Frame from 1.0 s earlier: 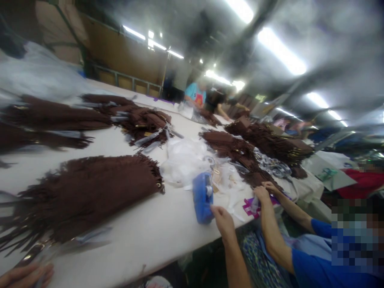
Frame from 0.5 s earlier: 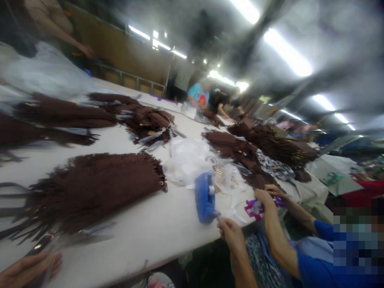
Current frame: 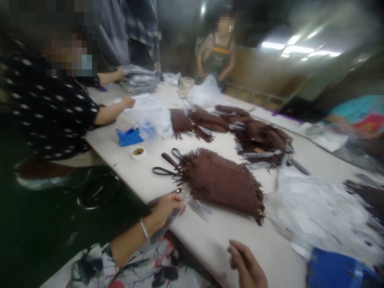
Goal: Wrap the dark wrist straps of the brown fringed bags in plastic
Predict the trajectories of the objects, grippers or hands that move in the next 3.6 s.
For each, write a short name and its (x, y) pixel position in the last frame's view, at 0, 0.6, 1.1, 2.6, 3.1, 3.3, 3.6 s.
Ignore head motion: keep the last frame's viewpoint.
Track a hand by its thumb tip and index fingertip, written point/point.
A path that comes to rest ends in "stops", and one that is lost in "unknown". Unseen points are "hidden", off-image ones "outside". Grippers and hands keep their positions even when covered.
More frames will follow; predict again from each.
dark strap in clear plastic sleeve: (170, 218) (166, 224) (171, 220) hidden hidden hidden (182, 229)
right hand: (223, 241)/(219, 238) (191, 207)/(184, 205) (190, 205)/(194, 204) unknown

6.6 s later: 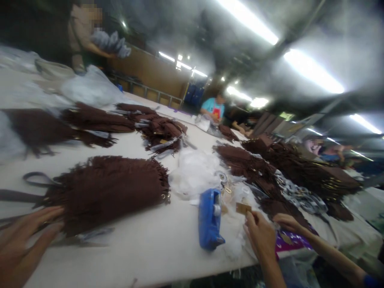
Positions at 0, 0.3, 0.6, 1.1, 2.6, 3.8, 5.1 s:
brown paper tag: (243, 209) (199, 207) (156, 211) hidden hidden hidden hidden
dark strap in clear plastic sleeve: (18, 197) (18, 197) (18, 197) (18, 197) (18, 197) hidden outside
right hand: (247, 214)/(247, 216) (207, 211)/(207, 218) (162, 211)/(164, 219) (71, 280)/(72, 252) (59, 253)/(61, 254) (33, 254)/(37, 256) (51, 251)/(44, 254)

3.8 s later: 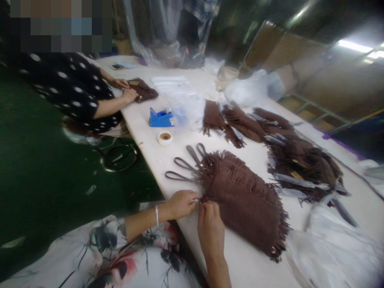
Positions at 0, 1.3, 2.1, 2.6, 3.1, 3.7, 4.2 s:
dark strap in clear plastic sleeve: hidden (159, 219) hidden hidden hidden (176, 209) (176, 209)
left hand: (195, 203)/(197, 205) (198, 203)/(195, 208) (193, 197)/(194, 201) (200, 200)/(196, 202) (197, 192)/(197, 197) (201, 191)/(201, 194) (202, 192)/(202, 195)
right hand: (204, 208)/(201, 209) (202, 209)/(198, 206) (203, 209)/(200, 206) (204, 209)/(199, 206) (208, 210)/(203, 205) (206, 204)/(201, 203) (203, 201)/(199, 199)

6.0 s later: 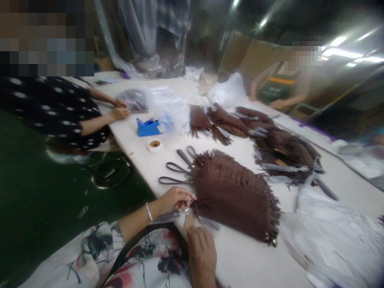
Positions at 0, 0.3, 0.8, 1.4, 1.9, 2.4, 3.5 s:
brown paper tag: (189, 223) (186, 214) (182, 199) (176, 181) hidden hidden hidden
left hand: (191, 199)/(195, 200) (192, 205)/(198, 202) (190, 210)/(191, 211) (173, 180)/(173, 183) (194, 211)/(196, 206) (188, 211)/(187, 213) (187, 213)/(183, 216)
right hand: (192, 239)/(187, 232) (201, 215)/(196, 207) (195, 209)/(188, 205) (205, 223)/(200, 218) (199, 212)/(195, 205) (197, 203)/(191, 200) (194, 206)/(189, 204)

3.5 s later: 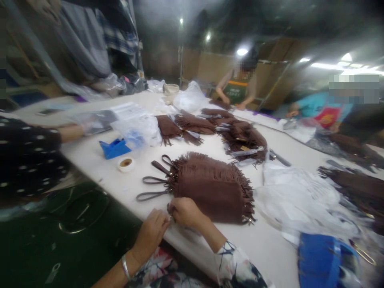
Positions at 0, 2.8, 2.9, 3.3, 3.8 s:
brown fringed bag: (211, 189) (274, 158) stops
brown fringed bag: hidden (207, 174) (212, 176) (207, 186) (213, 183)
right hand: (175, 212)/(170, 212) (218, 197)/(218, 197) (220, 199)/(220, 199) (224, 209)/(222, 207) (212, 219)/(207, 215)

